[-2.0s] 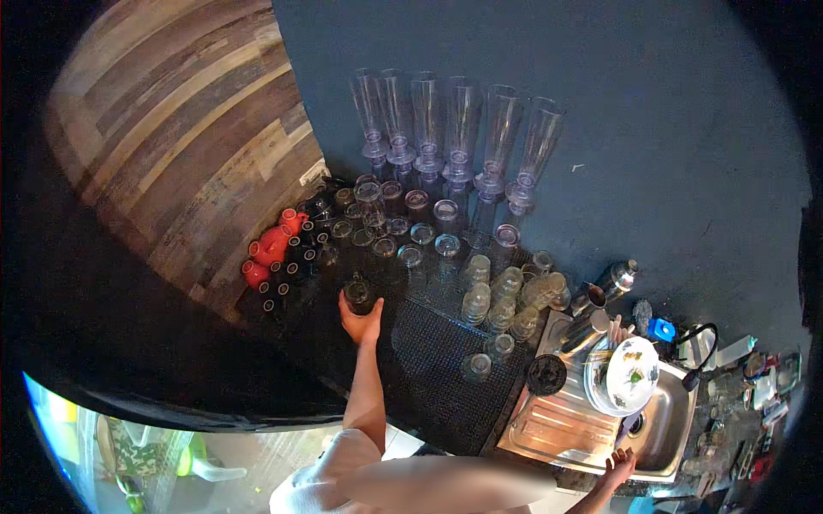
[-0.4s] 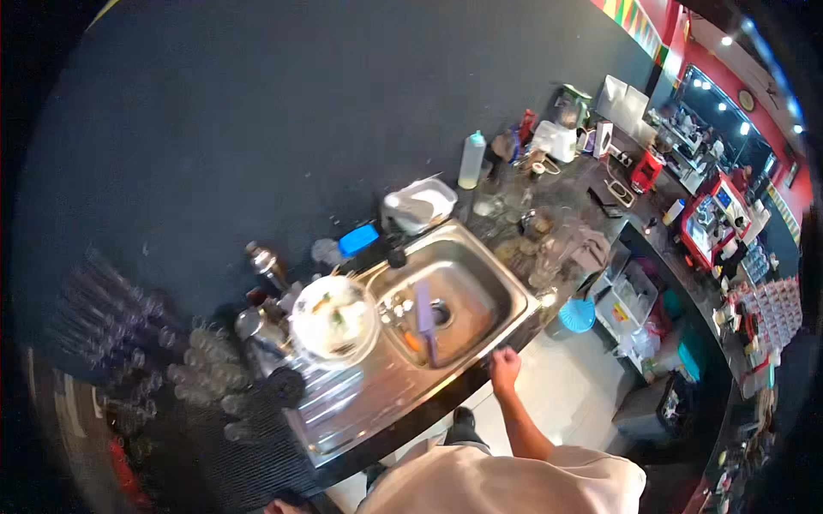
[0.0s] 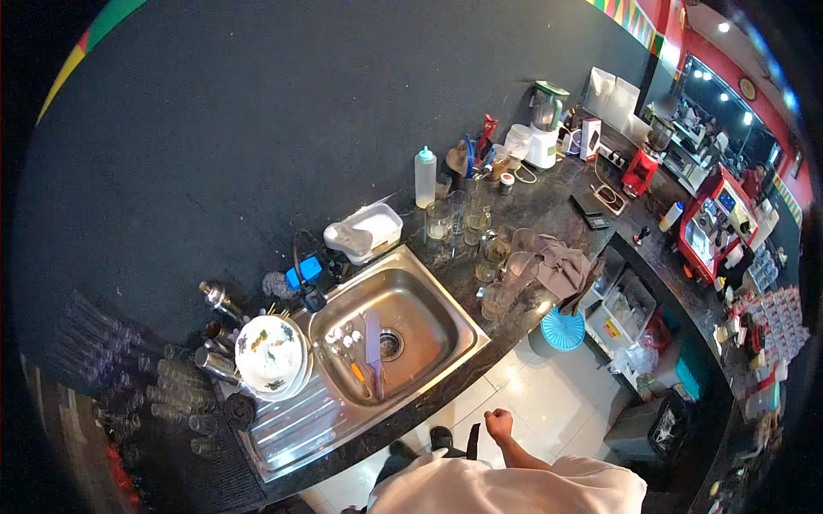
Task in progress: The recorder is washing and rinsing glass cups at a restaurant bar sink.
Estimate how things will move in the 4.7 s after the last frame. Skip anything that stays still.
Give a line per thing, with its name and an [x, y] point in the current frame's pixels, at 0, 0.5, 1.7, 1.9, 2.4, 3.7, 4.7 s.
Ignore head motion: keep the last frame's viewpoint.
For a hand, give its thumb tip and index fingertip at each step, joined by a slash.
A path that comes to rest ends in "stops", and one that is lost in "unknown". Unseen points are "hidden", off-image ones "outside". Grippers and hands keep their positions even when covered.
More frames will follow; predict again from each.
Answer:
clear glass mug with handle: [438, 222] [438, 222] [378, 331] [369, 354] [355, 364] [370, 348] [376, 347]
black gooseneck faucet: [304, 267] [304, 267] [304, 267] [304, 267] [302, 280] [321, 265] [323, 262]
left hand: [347, 480]/[350, 481] [381, 481]/[387, 481] [383, 352]/[355, 327] [381, 366]/[363, 343] [376, 370]/[355, 354] [379, 350]/[362, 339] [390, 350]/[373, 340]
right hand: [491, 413]/[492, 419] [448, 323]/[450, 328] [397, 326]/[403, 327] [391, 341]/[387, 340] [341, 290]/[348, 273] [339, 311]/[330, 304] [341, 308]/[333, 302]

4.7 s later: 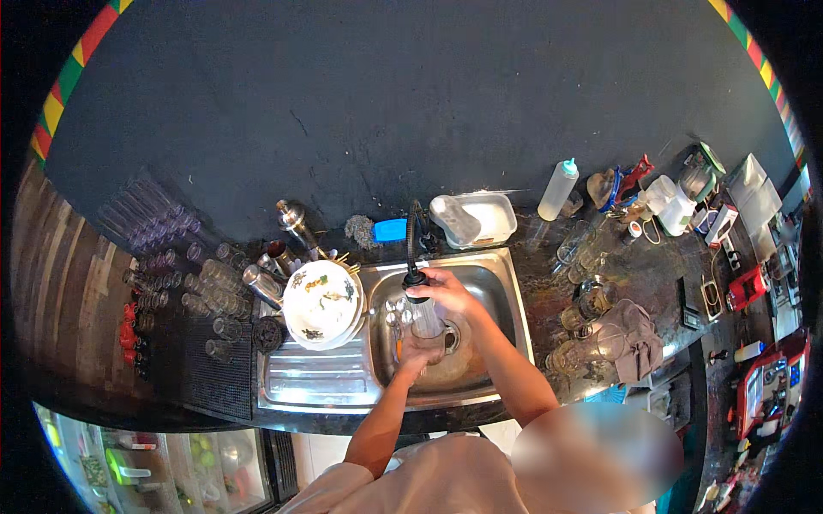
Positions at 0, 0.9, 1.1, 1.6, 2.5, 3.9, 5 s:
clear glass mug with handle: [428, 333] [424, 335] [408, 336] [410, 338] [412, 329] [400, 322] [419, 343]
black gooseneck faucet: [413, 244] [392, 244] stops
left hand: [440, 347]/[429, 327] [408, 314]/[427, 318] [399, 318]/[421, 318] [391, 319]/[411, 321] [419, 344]/[411, 317] [421, 333]/[402, 316] [406, 330]/[426, 336]
right hand: [412, 292]/[407, 280] [433, 323]/[421, 324] [425, 324]/[417, 319] [419, 312]/[422, 311] [421, 357]/[415, 325] [423, 328]/[418, 326] [422, 256]/[425, 249]

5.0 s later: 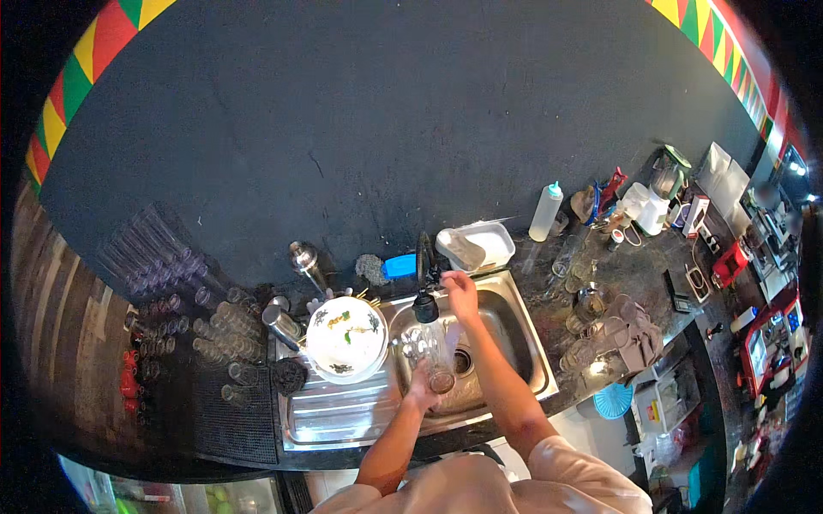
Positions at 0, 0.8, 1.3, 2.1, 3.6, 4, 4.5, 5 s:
clear glass mug with handle: [438, 369] [439, 380] [446, 372] [441, 358] [455, 354] [457, 359] [436, 364] [450, 349]
gray soapy sponge: [460, 249] [460, 249] [471, 241] [459, 332] [479, 319] [480, 328] [467, 351] [474, 331]
left hand: [425, 358]/[444, 362] [424, 365]/[441, 367] [430, 359]/[448, 357] [423, 347]/[436, 342] [426, 336]/[445, 330] [438, 335]/[458, 328] [426, 348]/[437, 344] [436, 342]/[443, 339]
right hand: [437, 286]/[439, 279] [440, 289]/[445, 278] [465, 242]/[463, 240] [464, 339]/[455, 325] [468, 332]/[466, 321] [475, 327]/[462, 326] [472, 346]/[475, 326] [467, 346]/[471, 327]

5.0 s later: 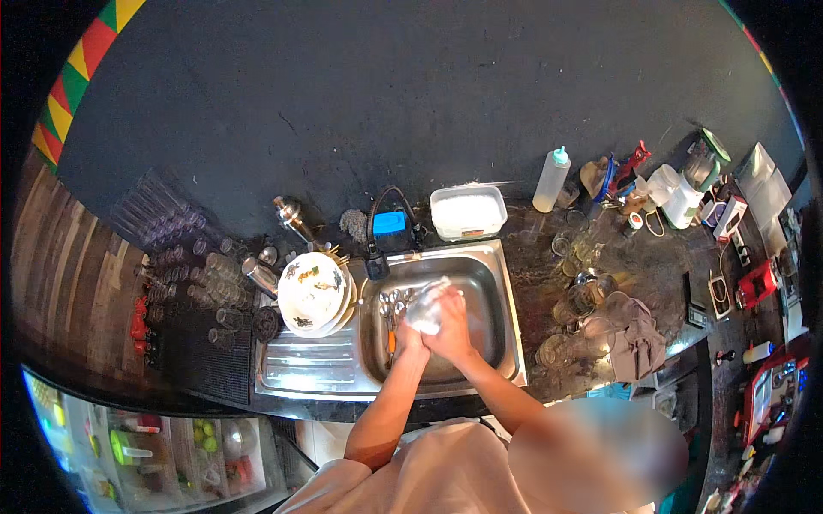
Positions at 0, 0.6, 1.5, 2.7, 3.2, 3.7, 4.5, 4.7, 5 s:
clear glass mug with handle: [422, 315] [424, 312] [420, 311] [424, 321] [434, 324] [432, 323] [431, 323] [430, 326] [424, 334]
gray soapy sponge: [430, 303] [431, 306] [423, 294] [431, 300] [454, 293] [460, 303] [453, 319] [452, 311] [436, 320]
left hand: [408, 306]/[417, 304] [408, 303]/[425, 293] [410, 310]/[421, 306] [403, 314]/[415, 308] [409, 314]/[425, 306] [402, 310]/[428, 305] [413, 301]/[417, 297] [422, 305]/[439, 305] [405, 304]/[431, 302]
right hand: [432, 316]/[437, 297] [435, 316]/[437, 297] [429, 316]/[435, 291] [428, 318]/[432, 301] [442, 305]/[451, 287] [455, 306]/[460, 291] [437, 322]/[446, 302] [436, 314]/[448, 296] [422, 352]/[422, 321]

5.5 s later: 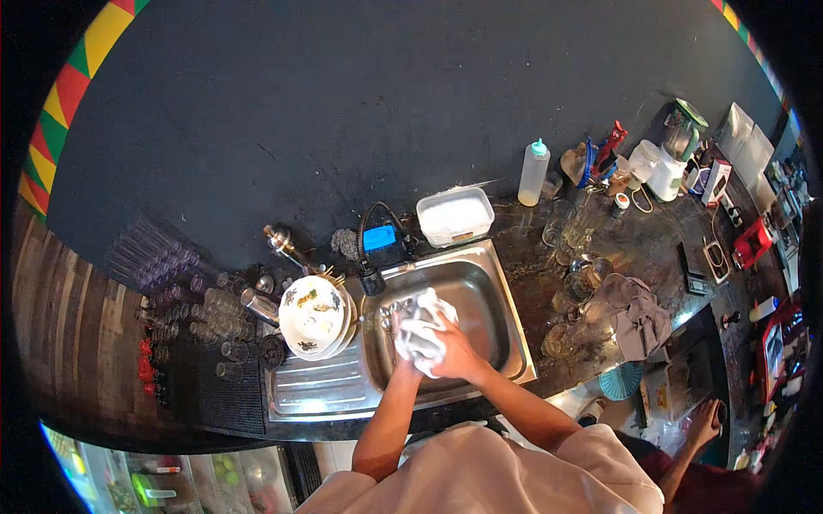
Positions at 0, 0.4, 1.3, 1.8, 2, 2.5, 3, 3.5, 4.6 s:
clear glass mug with handle: [420, 334] [431, 329] [421, 336] [417, 334] [410, 324] [405, 316] [409, 317] [408, 315] [431, 332]
gray soapy sponge: [430, 326] [447, 313] [458, 311] [453, 335] [441, 337] [442, 316] [442, 315] [438, 334] [444, 323]
left hand: [394, 315]/[427, 302] [415, 315]/[433, 303] [414, 325]/[418, 316] [403, 321]/[415, 313] [396, 312]/[409, 305] [400, 306]/[410, 300] [405, 305]/[417, 300] [394, 305]/[409, 300] [414, 317]/[424, 311]
right hand: [422, 351]/[416, 326] [434, 322]/[440, 305] [447, 317]/[447, 304] [440, 341]/[448, 323] [433, 328]/[441, 314] [433, 313]/[447, 304] [434, 315]/[439, 304] [431, 329]/[432, 318] [434, 332]/[435, 315]

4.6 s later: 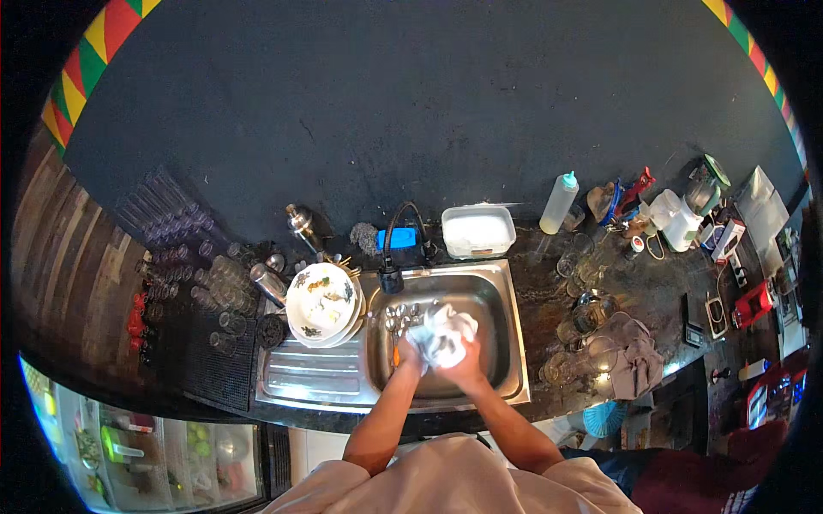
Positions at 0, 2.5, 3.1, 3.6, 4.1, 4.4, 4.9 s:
clear glass mug with handle: [436, 339] [414, 339] [435, 330] [435, 339] [430, 335] stops
gray soapy sponge: [453, 333] [449, 360] [472, 349] [454, 352] [455, 353] [445, 350] [451, 356]
left hand: [420, 322]/[431, 318] [394, 343]/[415, 338] [414, 310]/[423, 309] [419, 316]/[429, 317] [410, 315]/[420, 314] [406, 309]/[417, 309] [410, 316]/[417, 315]
right hand: [440, 340]/[445, 323] [437, 342]/[428, 332] [455, 349]/[456, 345] [443, 364]/[430, 348] [440, 347]/[437, 343] [439, 362]/[429, 344] [439, 356]/[431, 338]

